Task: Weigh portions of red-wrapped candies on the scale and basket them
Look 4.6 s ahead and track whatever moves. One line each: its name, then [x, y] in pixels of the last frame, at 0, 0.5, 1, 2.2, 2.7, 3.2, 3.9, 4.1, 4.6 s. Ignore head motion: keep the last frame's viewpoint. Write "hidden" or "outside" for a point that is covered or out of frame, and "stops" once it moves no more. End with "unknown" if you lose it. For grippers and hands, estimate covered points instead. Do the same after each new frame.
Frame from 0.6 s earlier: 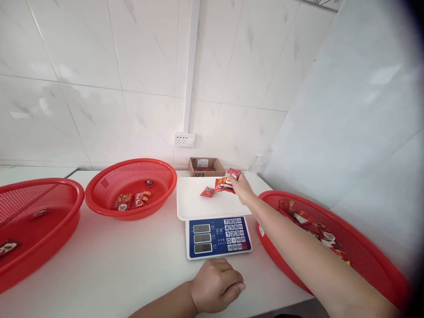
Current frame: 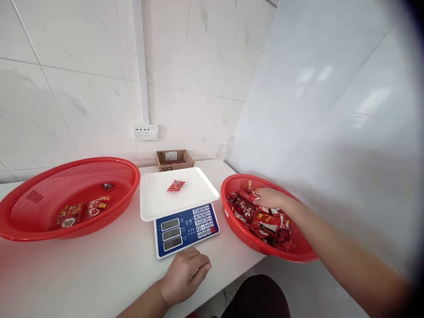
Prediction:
red and white candy packet: hidden hidden hidden [190, 175] [187, 182] stops
small red wrapped candy: hidden hidden [238, 192] [196, 163] [194, 181] [194, 191] [251, 198] [247, 195] [193, 180]

